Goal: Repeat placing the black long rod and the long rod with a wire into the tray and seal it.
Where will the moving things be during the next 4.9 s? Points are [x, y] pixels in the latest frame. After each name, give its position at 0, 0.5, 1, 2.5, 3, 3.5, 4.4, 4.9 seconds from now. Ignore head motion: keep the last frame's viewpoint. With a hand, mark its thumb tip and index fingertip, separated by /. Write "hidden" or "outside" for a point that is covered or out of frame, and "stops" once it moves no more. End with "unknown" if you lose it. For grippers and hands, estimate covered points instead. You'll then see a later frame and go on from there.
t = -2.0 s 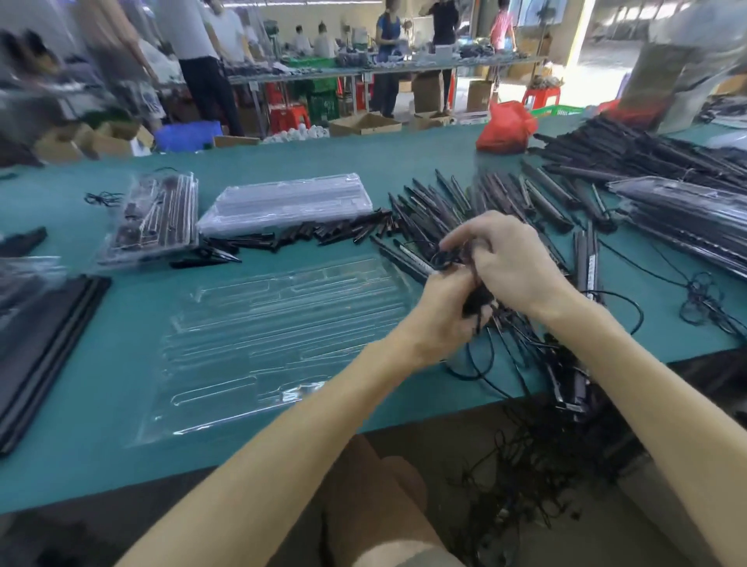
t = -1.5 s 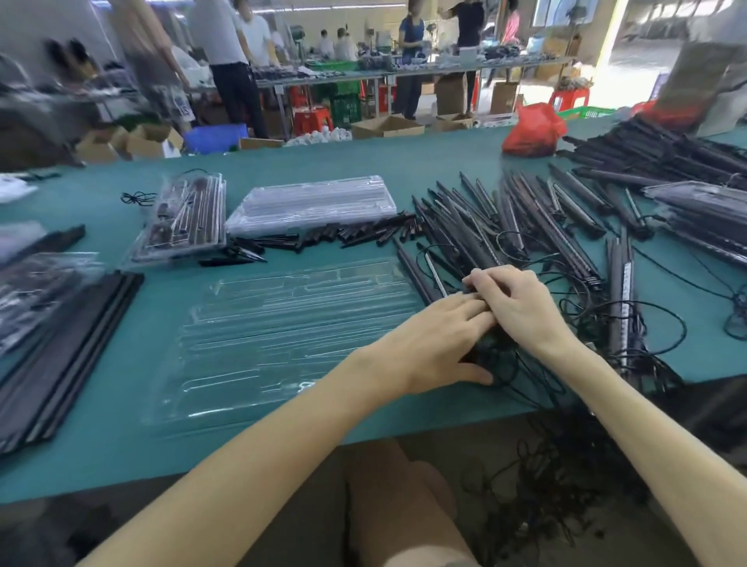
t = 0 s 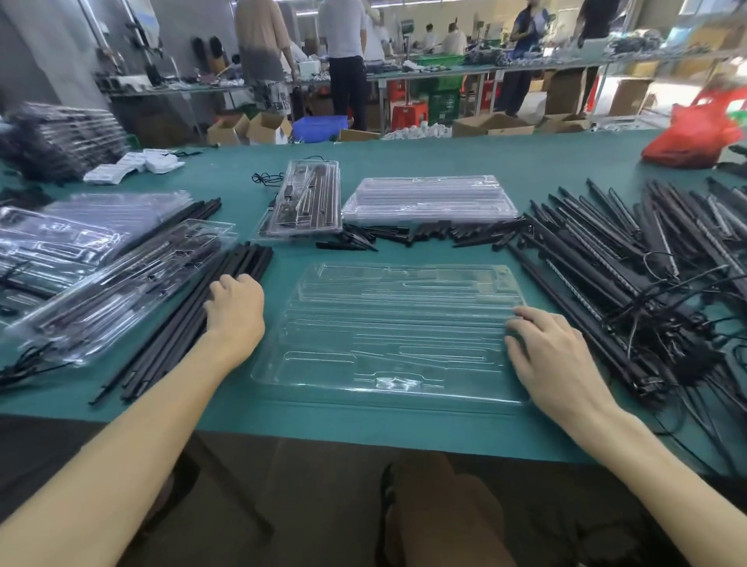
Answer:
long black rod: [208, 317] [335, 246] [396, 245] [409, 322] [407, 322] [405, 324] stops
left hand: [234, 309]/[234, 291] [347, 243]/[348, 242] [418, 238]/[410, 242] [383, 309]/[391, 332] [421, 320]/[424, 315] [412, 321]/[410, 322] [353, 244]/[367, 243] [413, 229]/[409, 228]

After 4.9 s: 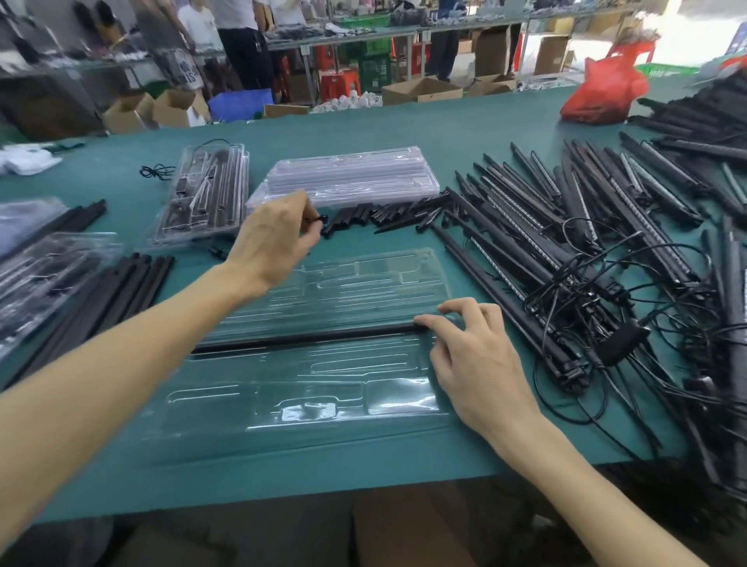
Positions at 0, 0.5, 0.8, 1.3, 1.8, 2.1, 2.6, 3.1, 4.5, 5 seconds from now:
short black pointed stake: [306, 222] [380, 334] [359, 347] [351, 356] stops
black folding rod with wire: [510, 310] [510, 310] [510, 310] [510, 310] [513, 305] [518, 306] [512, 305] [518, 281] [430, 303] [448, 304]
left hand: [316, 222]/[311, 222] [354, 324]/[341, 317] [333, 351]/[333, 345] [405, 310]/[419, 308] [516, 327]/[524, 303] [525, 320]/[529, 312] [539, 349]/[555, 323] [524, 303]/[549, 291] [432, 327]/[455, 318] [411, 324]/[447, 294]
right hand: [441, 342]/[426, 319] [441, 338]/[424, 316] [443, 336]/[425, 315] [440, 338]/[426, 316] [455, 346]/[453, 353] [453, 343]/[444, 350] [455, 345]/[445, 314] [453, 337]/[445, 330] [431, 331]/[458, 254] [454, 323]/[461, 283]

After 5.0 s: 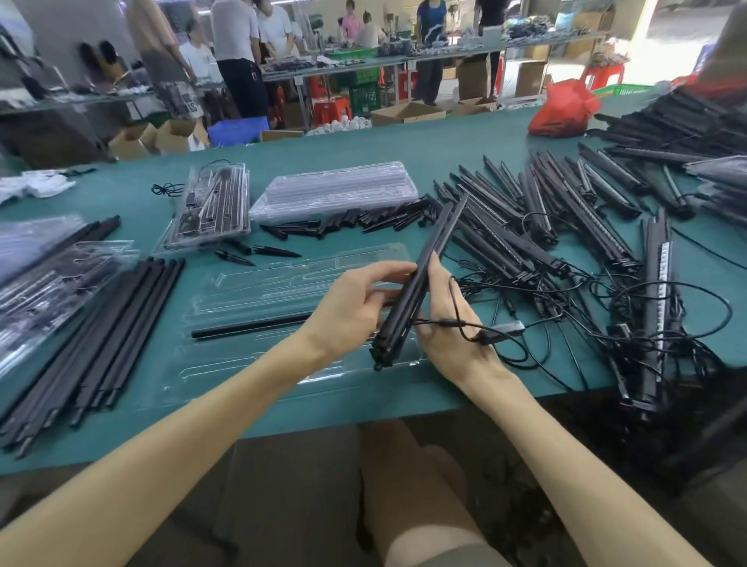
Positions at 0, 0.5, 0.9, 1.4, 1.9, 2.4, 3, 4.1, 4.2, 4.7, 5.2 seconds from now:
black folding rod with wire: [418, 281] [421, 275] [380, 282] [333, 267] [356, 290] [328, 260] [340, 346] [298, 331] stops
left hand: [386, 293]/[413, 267] [404, 345]/[407, 306] [371, 308]/[374, 316] [326, 289]/[330, 304] [312, 320]/[299, 346] [257, 285]/[277, 315] [247, 354]/[270, 332] [214, 360]/[229, 334] [212, 360]/[228, 337] [225, 350]/[232, 325] [206, 350]/[228, 332]
right hand: [421, 293]/[428, 263] [413, 316]/[423, 293] [405, 295]/[427, 248] [418, 285]/[406, 287] [476, 234]/[475, 248] [461, 257]/[469, 270] [461, 259]/[456, 273] [446, 276]/[448, 277] stops

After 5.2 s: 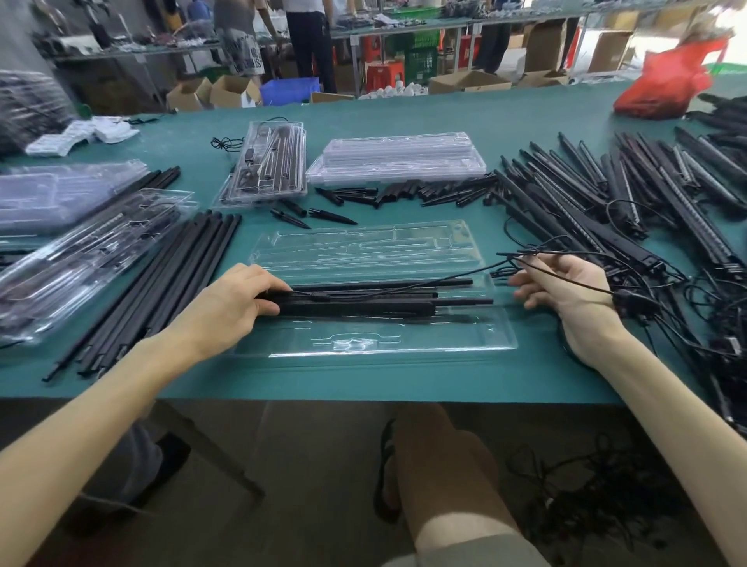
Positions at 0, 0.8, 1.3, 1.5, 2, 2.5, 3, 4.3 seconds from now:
left hand: [263, 306]/[285, 291] [314, 308]/[322, 292] [288, 296]/[312, 297] [279, 301]/[308, 303] [300, 311]/[311, 311] [346, 297]/[353, 282] [351, 298]/[359, 284] [362, 297]/[358, 286]
right hand: [526, 258]/[524, 263] [485, 294]/[474, 269] [484, 295]/[471, 277] [482, 292]/[470, 282] [483, 297]/[469, 290] [485, 297]/[469, 288] [497, 285]/[485, 249] [488, 315]/[504, 320]

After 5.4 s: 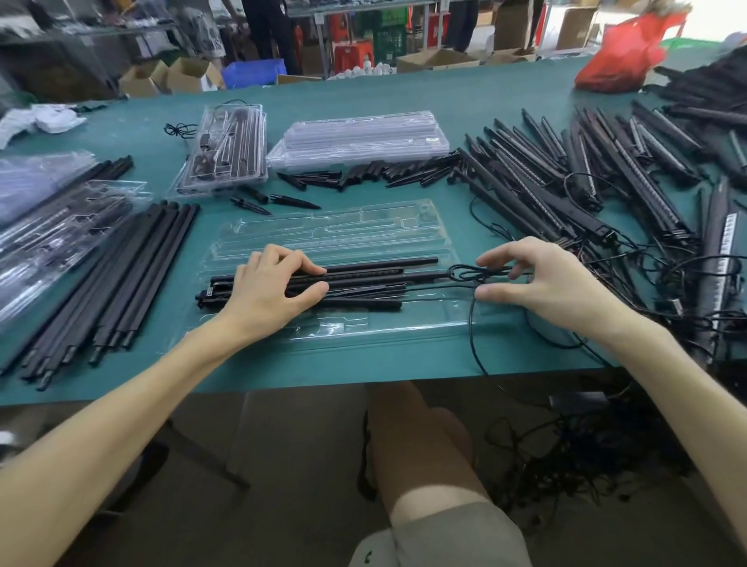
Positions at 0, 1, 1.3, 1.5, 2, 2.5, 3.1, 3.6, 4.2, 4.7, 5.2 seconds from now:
right hand: [475, 296]/[477, 269] [402, 159]/[406, 169] [414, 140]/[424, 151] [388, 175]/[392, 179] [394, 264]/[402, 256] [385, 317]/[385, 318] [566, 160]/[558, 167] [445, 184]/[426, 183] [400, 216]/[402, 221] [444, 187]/[433, 188] [401, 231]/[390, 249]

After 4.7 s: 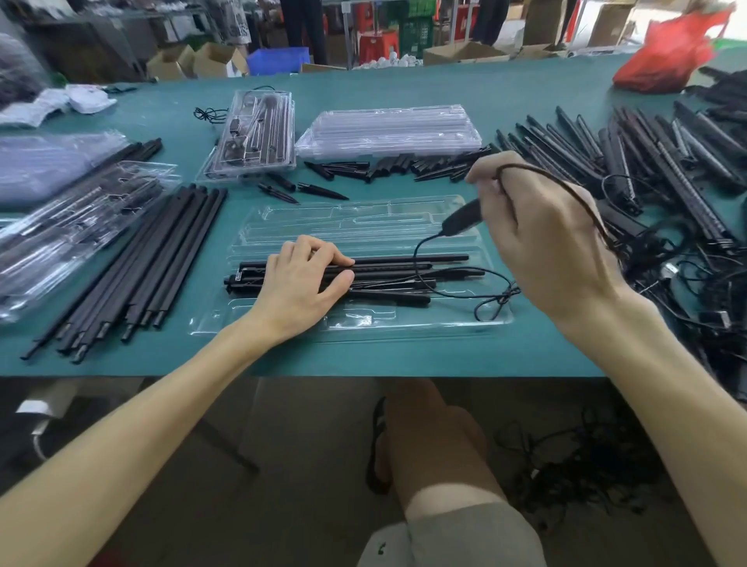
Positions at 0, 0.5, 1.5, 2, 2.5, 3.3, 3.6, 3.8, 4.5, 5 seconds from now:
left hand: [348, 269]/[347, 261] [348, 270]/[347, 263] [315, 269]/[339, 260] [313, 277]/[338, 281] [314, 277]/[341, 282] [319, 278]/[337, 282] [320, 278]/[340, 283] [318, 250]/[335, 271] [316, 231]/[328, 233] [304, 251]/[315, 211]
right hand: [493, 179]/[480, 180] [447, 222]/[436, 240] [329, 274]/[320, 268] [323, 317]/[346, 283] [352, 320]/[347, 304] [338, 321]/[333, 311] [344, 319]/[334, 311] stops

